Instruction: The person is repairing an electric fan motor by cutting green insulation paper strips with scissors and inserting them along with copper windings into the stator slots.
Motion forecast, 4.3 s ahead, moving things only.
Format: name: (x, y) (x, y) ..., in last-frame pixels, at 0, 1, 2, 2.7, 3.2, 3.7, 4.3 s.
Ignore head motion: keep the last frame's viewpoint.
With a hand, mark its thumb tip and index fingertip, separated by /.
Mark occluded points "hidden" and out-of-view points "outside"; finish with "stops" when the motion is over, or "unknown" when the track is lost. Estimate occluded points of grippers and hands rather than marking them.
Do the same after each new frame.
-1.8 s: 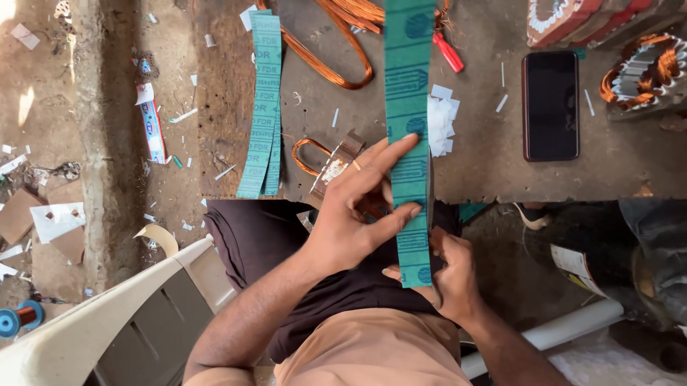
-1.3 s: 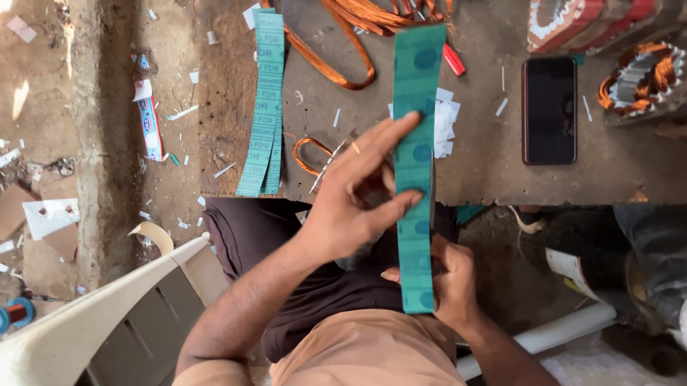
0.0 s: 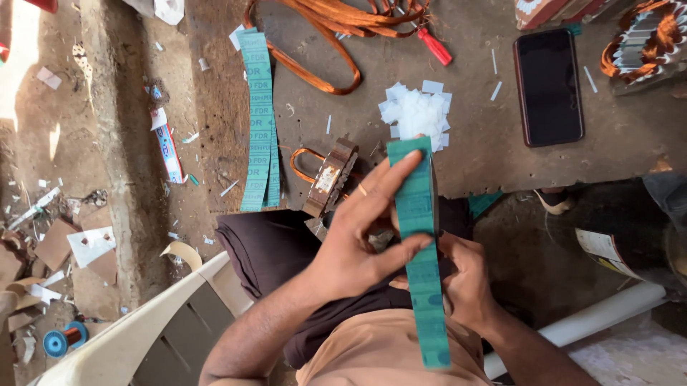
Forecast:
large metal scissors: (436, 214) (567, 250) (526, 131) (551, 139) (456, 218) (445, 202) (442, 204)
green insulation paper strip: (421, 249) (472, 242) (350, 75) (355, 165) (358, 170) (358, 166) (366, 165)
left hand: (421, 241)/(414, 156) (408, 225)/(380, 174) (343, 142)/(347, 113) (461, 179)/(456, 149) (451, 139)/(455, 125) (446, 144)/(445, 130) (444, 147)/(444, 132)
right hand: (400, 279)/(409, 251) (455, 248)/(478, 223) (463, 148)/(478, 142) (479, 179)/(494, 154) (432, 249)/(440, 237) (415, 235)/(428, 227) (413, 237)/(427, 230)

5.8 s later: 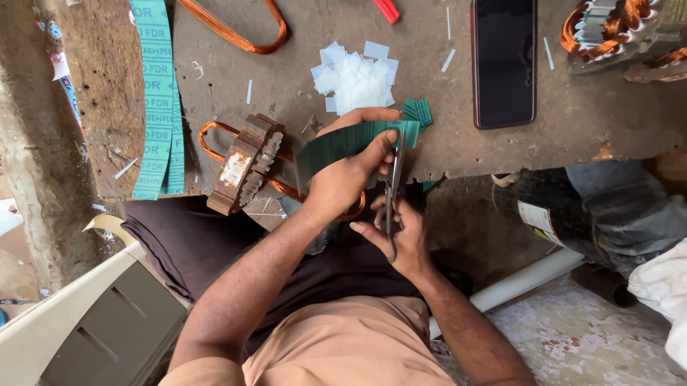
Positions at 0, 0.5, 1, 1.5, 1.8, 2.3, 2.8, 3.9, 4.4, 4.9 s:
green insulation paper strip: (346, 143) (349, 141) (361, 136) (361, 133) (362, 134) (358, 131) (361, 131) (379, 130) (386, 127) (398, 132)

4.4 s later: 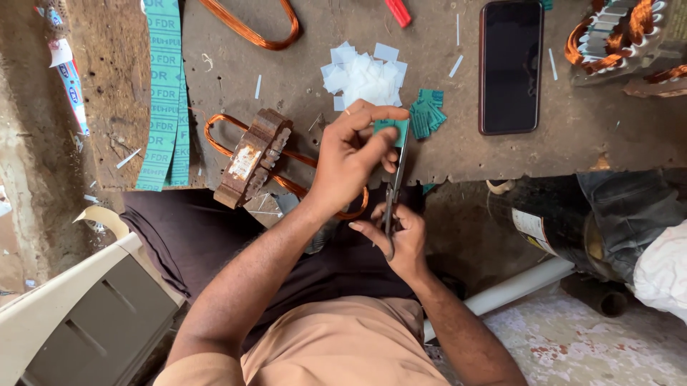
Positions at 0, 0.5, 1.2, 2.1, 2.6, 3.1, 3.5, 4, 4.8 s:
large metal scissors: (393, 193) (391, 195) (418, 204) (425, 190) (429, 189) (439, 200) (365, 244) (352, 232) (355, 232)
green insulation paper strip: (164, 81) (164, 81) (164, 81) (164, 81) (168, 81) (167, 104) (218, 70) (256, 70) (255, 68)
left hand: (393, 133)/(404, 117) (398, 138)/(403, 120) (391, 126)/(390, 88) (181, 164)/(140, 151) (180, 158)/(139, 132) (176, 180)/(164, 150) (258, 202)/(185, 134) (288, 204)/(238, 119) (291, 205)/(243, 120)
right hand: (357, 225)/(374, 221) (355, 225)/(371, 211) (379, 221)/(389, 219) (384, 209)/(395, 207) (389, 209)/(399, 206) (392, 217)/(402, 214) (337, 277)/(351, 260) (324, 287)/(341, 263) (328, 285)/(349, 269)

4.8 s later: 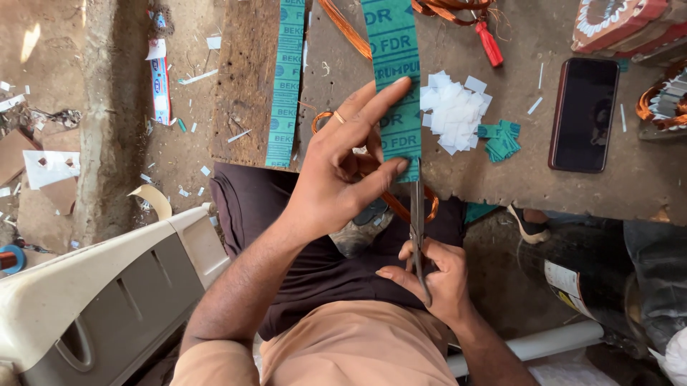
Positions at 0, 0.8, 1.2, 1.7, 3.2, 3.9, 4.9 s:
large metal scissors: (416, 226) (425, 219) (429, 217) (428, 218) (444, 215) stops
green insulation paper strip: (394, 60) (412, 74) (416, 89) (419, 100) (436, 166) (433, 202) (434, 239)
left hand: (401, 171)/(402, 85) (411, 201)/(419, 123) (413, 215)/(422, 136) (416, 198)/(426, 125) (426, 222)/(443, 137) (432, 224)/(445, 136) (436, 236)/(454, 151)
right hand: (383, 271)/(404, 261) (387, 265)/(408, 249) (388, 269)/(411, 252) (387, 271)/(410, 258) (394, 271)/(414, 249) (395, 268)/(413, 236) (396, 269)/(411, 249)

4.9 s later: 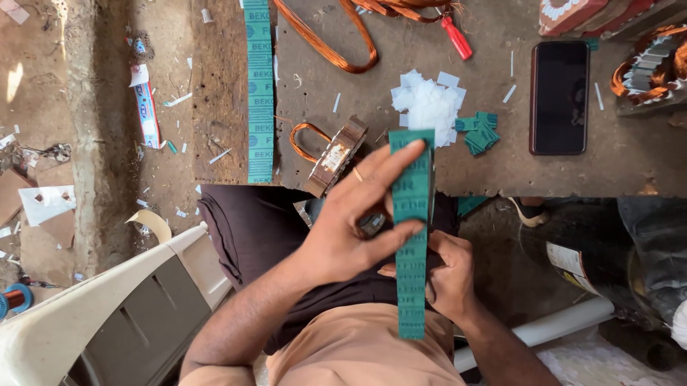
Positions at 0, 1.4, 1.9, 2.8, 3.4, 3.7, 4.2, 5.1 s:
large metal scissors: (432, 209) (580, 202) (520, 152) (520, 248) (396, 229) (398, 228) (399, 227) (405, 213)
green insulation paper strip: (411, 234) (484, 193) (390, 119) (344, 65) (341, 63) (344, 64) (345, 65) (366, 77)
left hand: (415, 231)/(417, 146) (387, 262)/(387, 235) (375, 247)/(379, 213) (365, 171)/(348, 105) (368, 176)/(343, 98) (369, 178)/(346, 96) (372, 178)/(348, 94) (388, 203)/(371, 121)
right hand: (387, 267)/(400, 246) (472, 204)/(503, 190) (445, 171)/(475, 158) (463, 244)/(479, 232) (369, 283)/(383, 259) (370, 278)/(385, 259) (374, 272)/(391, 262) (375, 271)/(394, 253)

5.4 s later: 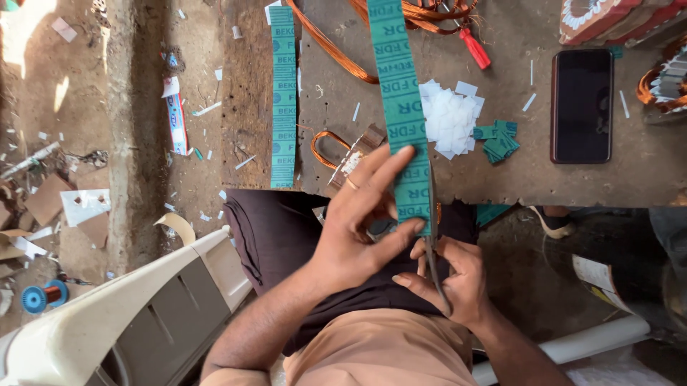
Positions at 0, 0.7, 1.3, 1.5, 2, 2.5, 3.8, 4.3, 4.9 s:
large metal scissors: (433, 220) (436, 220) (432, 219) (433, 219) (435, 217) (441, 220) (452, 222) (494, 255) (550, 215)
green insulation paper strip: (401, 102) (405, 115) (404, 137) (408, 137) (416, 161) (425, 185) (442, 246) (460, 256) (378, 219)
left hand: (415, 226)/(404, 149) (422, 248)/(413, 173) (414, 224)/(412, 149) (418, 231)/(417, 155) (421, 224)/(421, 149) (427, 231)/(427, 153) (440, 245)/(447, 163) (454, 243)/(451, 155) (476, 226)/(473, 213)
right hand: (398, 279)/(416, 259) (400, 275)/(411, 254) (400, 285)/(413, 261) (400, 283)/(414, 259) (401, 283)/(414, 255) (402, 281)/(416, 251) (409, 281)/(424, 257) (444, 283)/(446, 266) (484, 239)/(494, 213)

